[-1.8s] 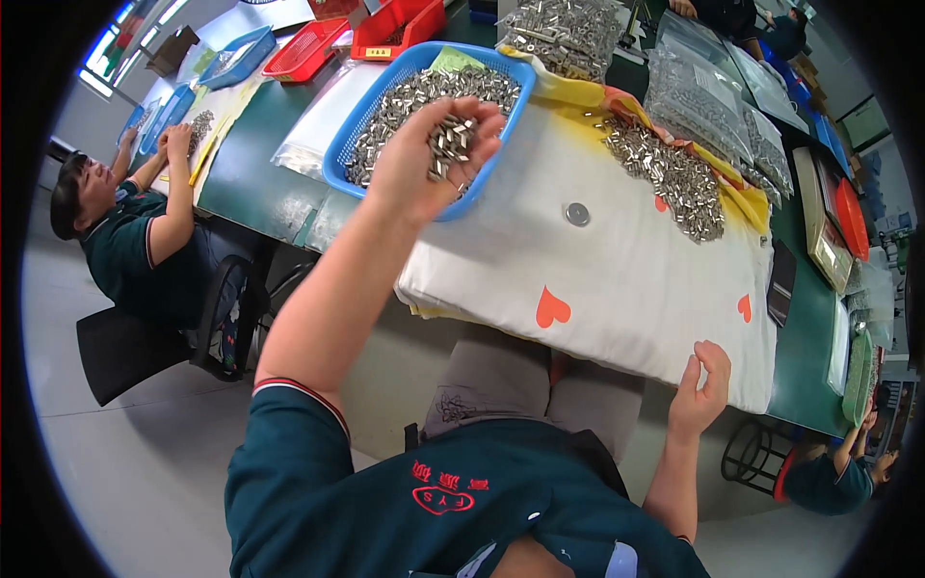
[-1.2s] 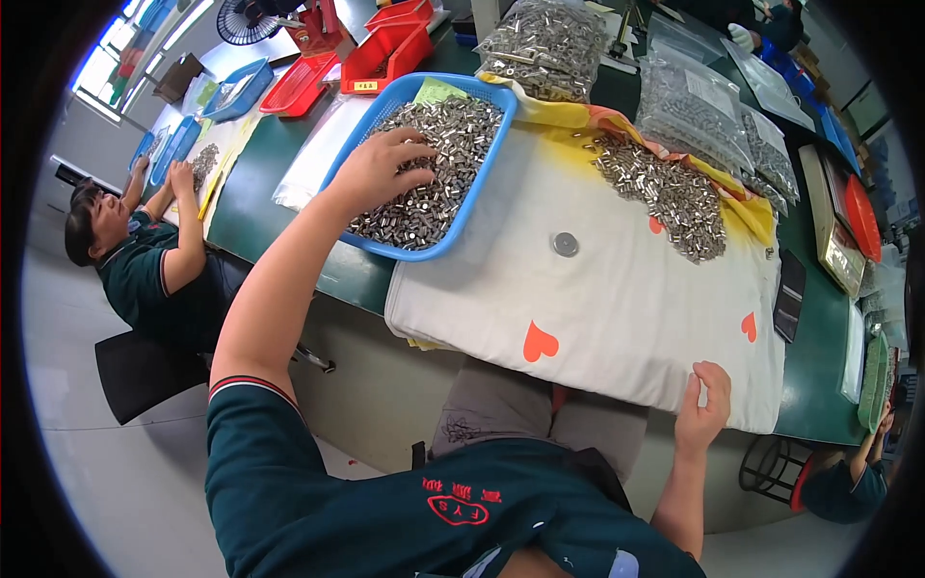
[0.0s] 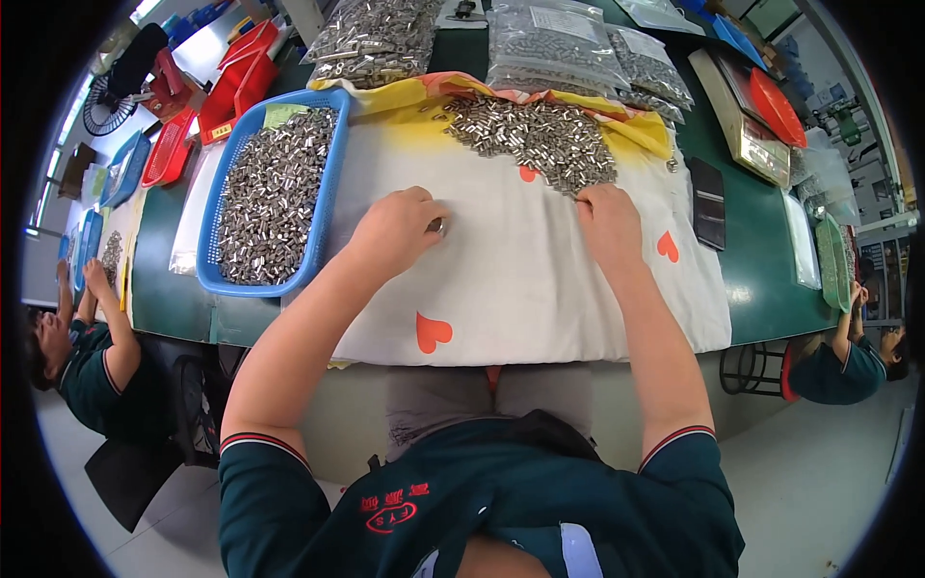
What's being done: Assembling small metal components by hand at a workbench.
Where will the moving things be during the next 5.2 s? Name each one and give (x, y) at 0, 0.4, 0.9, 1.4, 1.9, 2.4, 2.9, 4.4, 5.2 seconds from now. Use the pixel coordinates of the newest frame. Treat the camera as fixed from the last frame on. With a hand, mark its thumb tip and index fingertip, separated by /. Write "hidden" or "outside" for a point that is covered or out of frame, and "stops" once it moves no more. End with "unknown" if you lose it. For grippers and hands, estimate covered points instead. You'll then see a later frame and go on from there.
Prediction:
round metal ring gauge: (439, 225) (453, 199) (507, 198) (514, 215) (518, 221) (515, 208) (518, 213) (515, 209) (517, 216)
small metal sleeve: hidden (555, 190) (513, 193) (517, 208) (504, 229) (492, 251) stops
small metal sleeve: hidden hidden hidden hidden (556, 190) (521, 204) (521, 211) hidden hidden
left hand: (437, 236)/(441, 221) (444, 193)/(458, 182) (496, 198)/(508, 181) (506, 219)/(517, 201) (515, 231)/(527, 212) (505, 213)/(515, 193) (512, 222)/(518, 202) (510, 217)/(516, 198) (515, 227)/(523, 208)
right hand: (583, 202)/(583, 200) (559, 194)/(561, 192) (524, 204)/(520, 193) (528, 215)/(528, 205) (566, 195)/(565, 192) (532, 208)/(530, 201) (531, 218)/(531, 212) (531, 212)/(529, 205) (547, 186)/(549, 179)

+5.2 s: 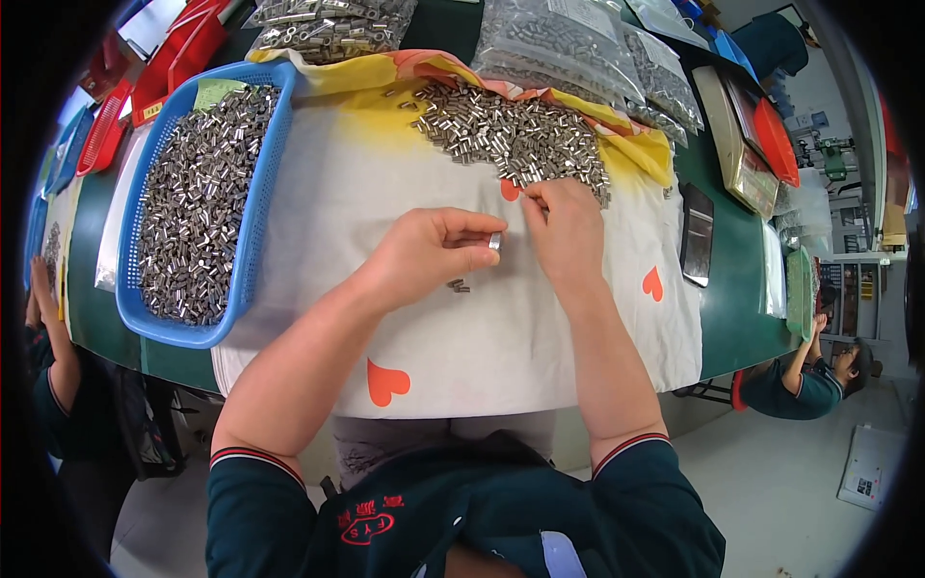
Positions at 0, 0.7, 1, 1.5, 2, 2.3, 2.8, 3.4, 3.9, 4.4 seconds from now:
small metal sleeve: hidden hidden hidden hidden hidden hidden hidden (561, 217) (502, 231) (499, 238)
left hand: (492, 258)/(502, 232) (484, 242)/(495, 217) stops
right hand: (530, 202)/(533, 195) (515, 244)/(511, 233) (507, 241)/(506, 234) (508, 243)/(508, 237) (548, 206)/(549, 201) (542, 213)/(540, 209) (508, 246)/(508, 238) (570, 221)/(569, 211) (519, 239)/(514, 230) (513, 246)/(511, 237)

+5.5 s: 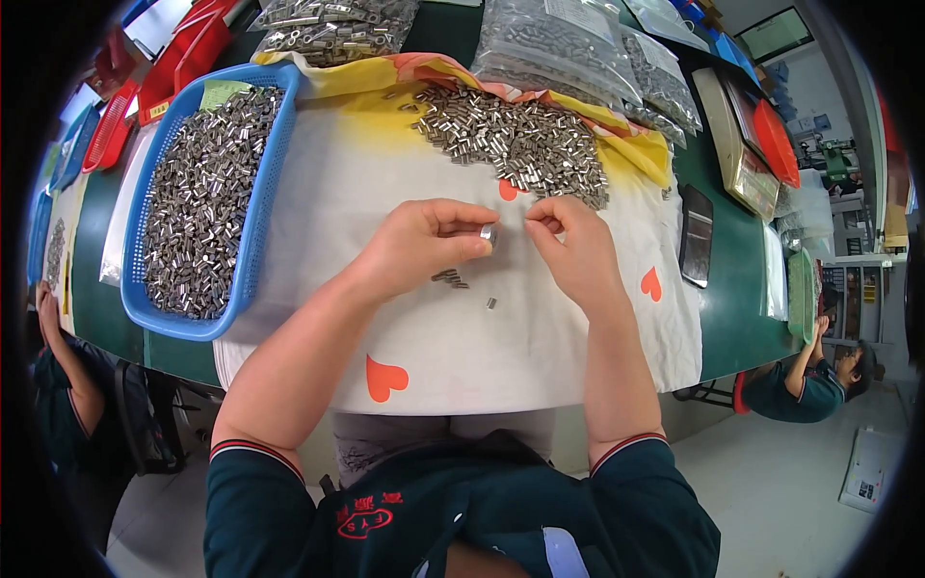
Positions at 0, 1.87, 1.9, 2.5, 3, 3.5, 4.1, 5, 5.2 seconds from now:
round metal ring gauge: (487, 234) (493, 233) (493, 233) (493, 230) (488, 234) (492, 249) (492, 236) (512, 312) (501, 319)
left hand: (482, 248)/(493, 223) (486, 244)/(494, 219) (486, 244)/(493, 219) (486, 241)/(495, 215) (485, 246)/(489, 222) (491, 260)/(496, 235) (489, 250)/(494, 224) (499, 322)/(519, 300) (486, 328)/(505, 304)
right hand: (541, 224)/(539, 225) (515, 241)/(510, 231) (513, 244)/(509, 233) (515, 240)/(513, 233) (506, 246)/(508, 239) (557, 212)/(557, 202) (512, 245)/(509, 236) (564, 197)/(572, 176) (548, 192)/(548, 179)

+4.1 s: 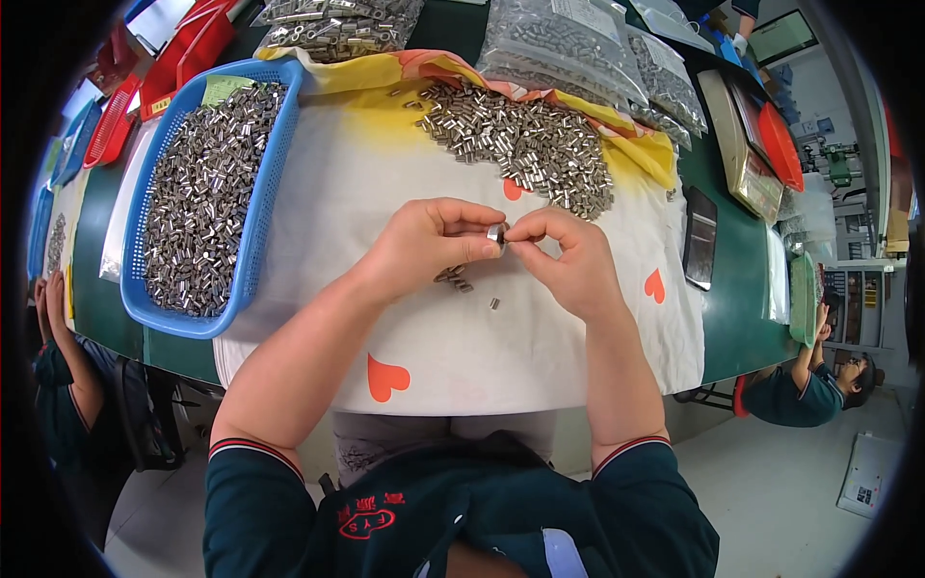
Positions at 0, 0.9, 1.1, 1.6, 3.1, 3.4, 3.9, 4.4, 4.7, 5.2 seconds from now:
round metal ring gauge: (497, 236) (516, 313) (504, 319) (499, 291) (500, 250) (496, 232) (494, 232) (502, 262) (496, 241) (495, 229)
left hand: (493, 250)/(499, 223) (503, 322)/(524, 301) (490, 328)/(509, 304) (488, 305)/(499, 278) (497, 267)/(502, 243) (493, 245)/(499, 221) (492, 247)/(493, 221) (497, 274)/(504, 251) (498, 261)/(503, 238) (491, 244)/(496, 218)
right hand: (518, 245)/(514, 236) (569, 197)/(577, 176) (554, 192)/(553, 180) (570, 189)/(565, 179) (526, 208)/(529, 201) (525, 224)/(524, 219) (513, 241)/(514, 237) (535, 211)/(538, 200) (530, 208)/(531, 199) (515, 242)/(515, 236)

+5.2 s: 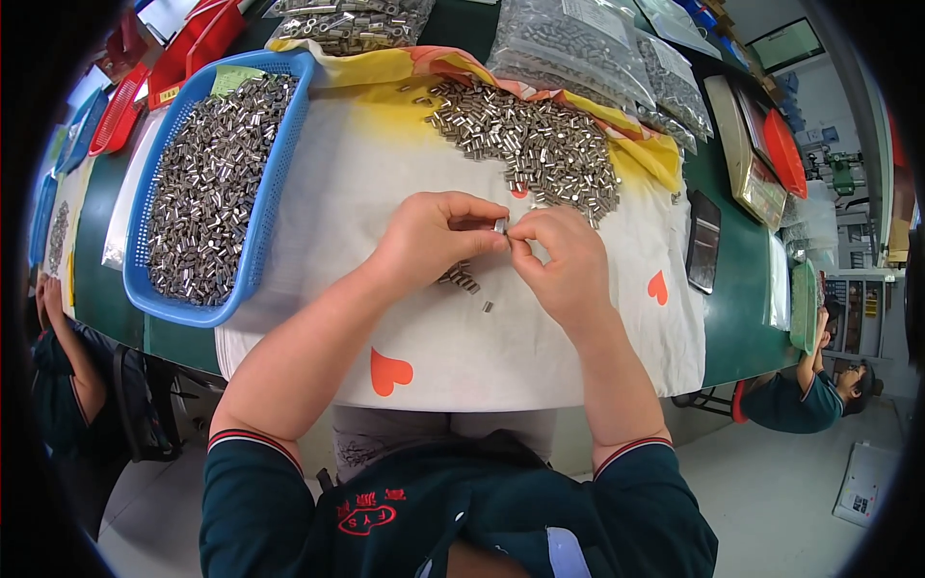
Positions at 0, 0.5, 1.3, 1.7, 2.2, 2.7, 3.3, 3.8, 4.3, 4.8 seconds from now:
round metal ring gauge: (500, 227) (500, 228) (497, 229) (502, 245) (500, 241) (501, 231) (501, 232) (503, 249) (504, 252) (500, 246)
left hand: (495, 241)/(501, 216) (497, 245)/(500, 219) (494, 241)/(498, 218) (498, 255)/(505, 230) (498, 256)/(506, 235) (495, 239)/(503, 212) (497, 248)/(502, 221) (500, 263)/(508, 233) (494, 275)/(509, 248) (495, 248)/(504, 219)
right hand: (519, 240)/(520, 234) (519, 243)/(522, 238) (515, 243)/(518, 236) (527, 234)/(529, 224) (538, 222)/(541, 219) (530, 233)/(529, 228) (517, 247)/(520, 241) (541, 229)/(542, 220) (550, 219)/(551, 215) (521, 244)/(520, 237)

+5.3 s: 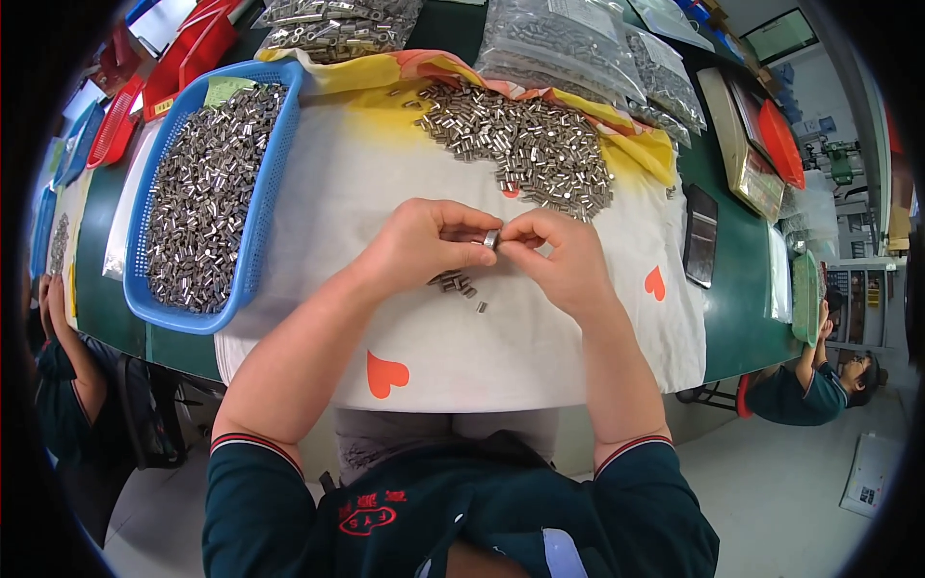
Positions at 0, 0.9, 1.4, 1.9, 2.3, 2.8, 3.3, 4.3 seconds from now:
small metal sleeve: hidden hidden hidden hidden (521, 217) (503, 234) (502, 237) hidden
right hand: (512, 248)/(511, 236) (513, 238)/(511, 232) (514, 245)/(512, 233) (540, 216)/(540, 207) (535, 220)/(531, 215) (516, 243)/(519, 238) (515, 245)/(517, 237) (521, 238)/(518, 229)

